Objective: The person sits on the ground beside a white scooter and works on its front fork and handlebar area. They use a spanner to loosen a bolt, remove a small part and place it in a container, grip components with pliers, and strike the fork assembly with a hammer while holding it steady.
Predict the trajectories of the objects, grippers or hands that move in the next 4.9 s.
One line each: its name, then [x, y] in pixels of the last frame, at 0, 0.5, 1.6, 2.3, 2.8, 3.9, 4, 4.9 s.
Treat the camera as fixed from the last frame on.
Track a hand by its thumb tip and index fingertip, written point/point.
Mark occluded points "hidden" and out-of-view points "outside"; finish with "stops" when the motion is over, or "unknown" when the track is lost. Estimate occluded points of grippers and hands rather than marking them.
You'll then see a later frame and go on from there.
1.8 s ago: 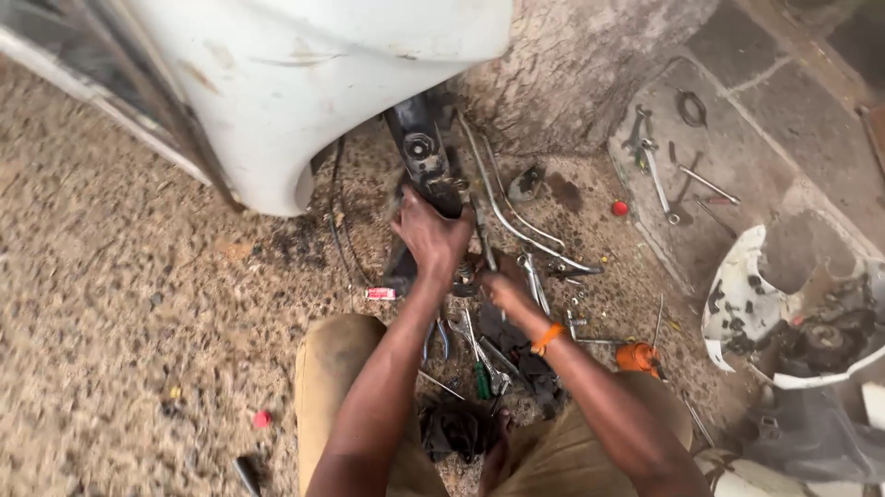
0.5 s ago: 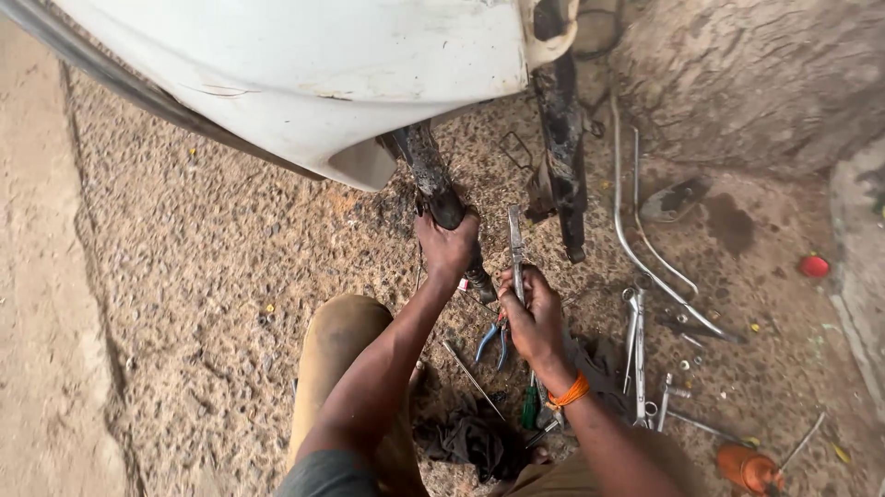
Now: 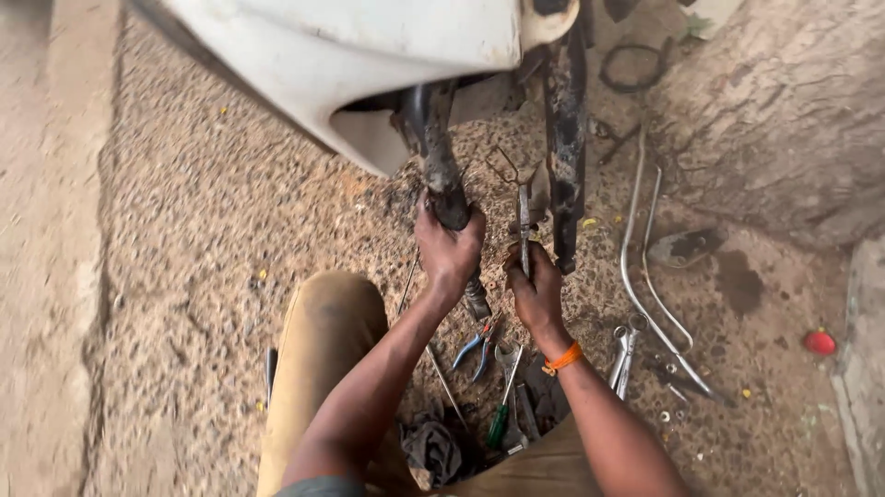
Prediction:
metal pliers: [524, 229] [495, 255] [515, 303] stops
claw hammer: hidden hidden hidden [581, 298] [529, 316] [438, 317] [464, 272] [440, 274]
black scooter front fork: [441, 173] [411, 154] [417, 157] [428, 161] [448, 176] [480, 202] [483, 199] [469, 195]
left hand: [472, 215]/[448, 199] [460, 193]/[412, 176] [460, 203]/[403, 184] [466, 202]/[416, 186] [484, 224]/[436, 198] [503, 245]/[458, 204] [498, 252]/[453, 203] [481, 247]/[493, 231]
right hand: [511, 266]/[509, 257] [506, 286]/[516, 263] [510, 392]/[526, 378] [596, 314]/[576, 321] [520, 325]/[515, 330] [434, 304]/[465, 296] [449, 299]/[476, 296] [430, 289]/[451, 283]

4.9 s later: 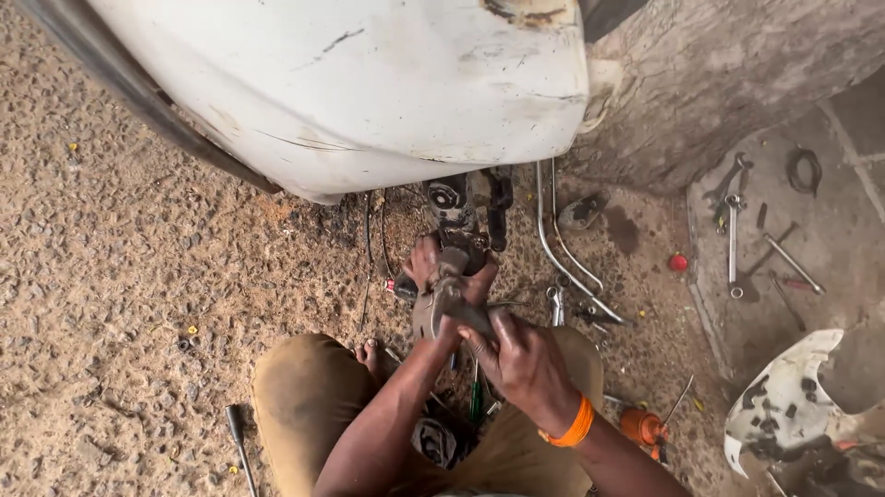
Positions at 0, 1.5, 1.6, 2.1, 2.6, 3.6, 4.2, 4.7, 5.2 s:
claw hammer: [472, 318] [497, 370] [510, 351] [539, 332] [431, 334] [432, 337] [414, 348] [485, 348] [506, 346]
black scooter front fork: [454, 224] [407, 199] [403, 200] [397, 201] [397, 204] [396, 207] [404, 198] [389, 204] [388, 202]
left hand: [475, 271]/[485, 255] [447, 240]/[400, 205] [439, 244]/[409, 221] [437, 246]/[418, 236] [443, 244]/[420, 234] [441, 244]/[418, 236] [444, 239]/[413, 222] [431, 245]/[417, 244] [432, 246]/[414, 240]
right hand: [468, 336]/[483, 323] [483, 395]/[485, 378] [499, 373]/[497, 361] [539, 331]/[523, 338] [448, 340]/[439, 330] [436, 354]/[427, 326] [425, 360]/[419, 341] [486, 363]/[481, 360] [495, 363]/[492, 350]

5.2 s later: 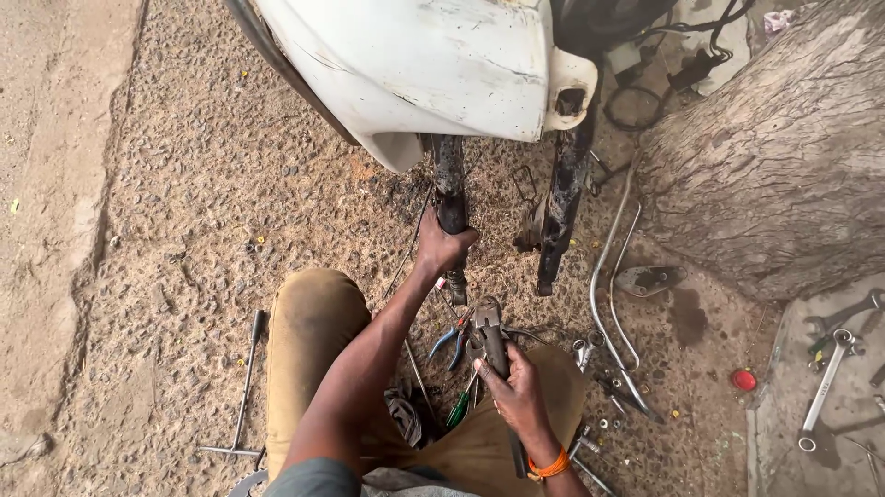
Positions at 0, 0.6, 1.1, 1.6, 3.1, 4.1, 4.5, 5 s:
claw hammer: [496, 356] [498, 360] [501, 364] [621, 296] [540, 274] [540, 279] [543, 271] [542, 240]
black scooter front fork: [449, 182] [449, 180] [452, 179] [433, 184] [426, 175] [427, 175] [431, 180] [434, 179]
left hand: [471, 236]/[459, 225] [471, 234]/[460, 227] [470, 234]/[455, 222] [461, 239]/[455, 220] [452, 229]/[452, 208] [454, 228]/[449, 212] [455, 230]/[452, 220] [459, 230]/[458, 219]
right hand: [478, 365]/[482, 354] [481, 360]/[481, 351] [484, 358]/[488, 356] [627, 273]/[605, 269] [577, 261]/[552, 263] [566, 270]/[537, 268] [544, 276]/[555, 268] [520, 251]/[538, 226]

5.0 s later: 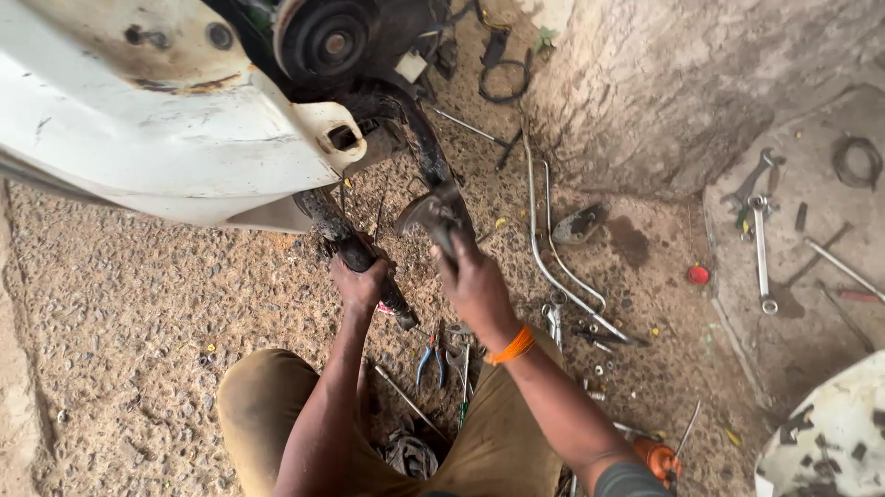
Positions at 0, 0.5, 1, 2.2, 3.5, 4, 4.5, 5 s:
claw hammer: [447, 240] [451, 229] [413, 251] [576, 416] [575, 451] [574, 449] [568, 445] [568, 445]
black scooter front fork: [335, 226] [332, 228] [329, 229] [330, 234] [326, 245] [325, 243] [340, 252] [382, 231]
left hand: [380, 261]/[376, 250] [379, 263]/[370, 247] [378, 263]/[369, 248] [382, 262]/[372, 261] [377, 267]/[355, 260] [377, 268]/[352, 261] [392, 278]/[341, 263] [432, 292]/[359, 266]
right hand: [433, 259]/[437, 229] [430, 254]/[436, 234] [418, 257]/[419, 232] [583, 412]/[592, 412] [573, 431]/[576, 426] [573, 429]/[572, 425] [585, 413]/[591, 411] [487, 277]/[484, 268]

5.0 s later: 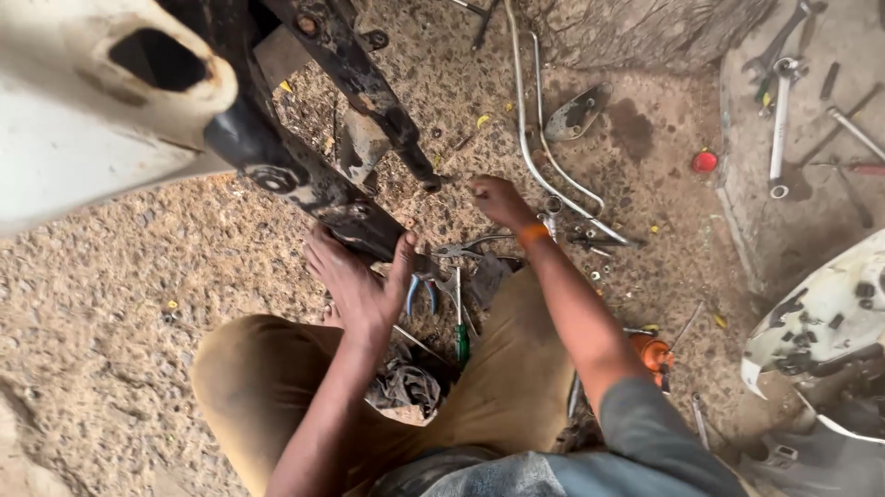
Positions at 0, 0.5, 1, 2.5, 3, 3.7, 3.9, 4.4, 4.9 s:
black scooter front fork: [321, 193] [342, 159] [360, 151] [359, 141] [359, 141] [359, 141] [359, 141] [359, 141] [280, 124]
left hand: [411, 242]/[316, 224] [421, 241]/[349, 213] [420, 238]/[349, 207] [427, 280]/[376, 269] [387, 208]/[373, 204] [414, 196]/[425, 188] [417, 192]/[432, 190] [434, 192]/[442, 188] [439, 176]/[450, 178]
right hand: [481, 199]/[476, 189] [456, 191]/[446, 173] [444, 178]/[449, 172] [432, 193]/[433, 178] [442, 198]/[440, 182] [456, 198]/[453, 177] [458, 201]/[458, 181] [462, 201]/[464, 180] [463, 195]/[465, 176]

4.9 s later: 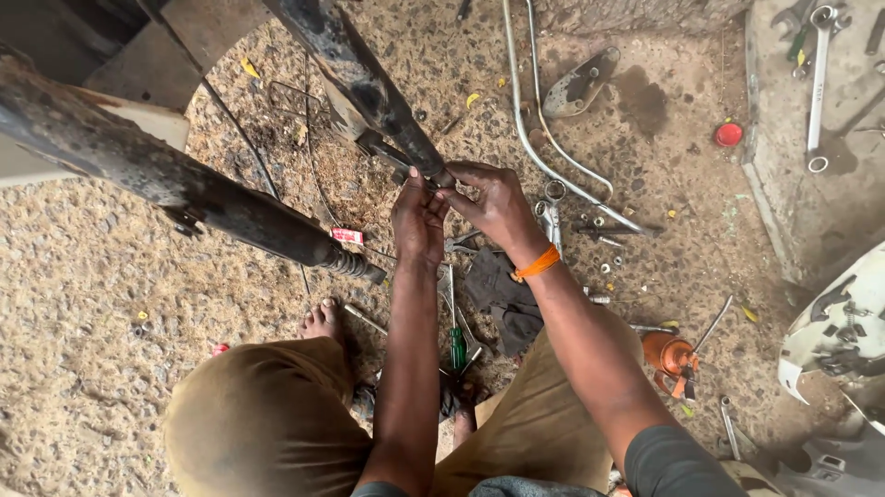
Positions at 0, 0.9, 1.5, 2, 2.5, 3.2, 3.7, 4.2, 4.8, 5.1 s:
black scooter front fork: [145, 168] [103, 169] [75, 175] [97, 156] [166, 117] [145, 186] [207, 214] stops
left hand: [417, 174]/[432, 173] [424, 175]/[430, 177] [415, 168]/[434, 175] [418, 166]/[438, 173] [437, 196]/[451, 187] [415, 164]/[440, 156] [424, 245]/[429, 235] [381, 233]/[358, 231] [394, 239]/[420, 237] [384, 244]/[412, 236]
right hand: [442, 197]/[443, 176] [449, 205]/[450, 189] [446, 197]/[452, 179] [457, 198]/[456, 159] [451, 224]/[456, 219] [444, 260]/[435, 245] [439, 247]/[439, 240] [433, 292]/[419, 256] [416, 269]/[431, 244] [413, 269]/[429, 240]

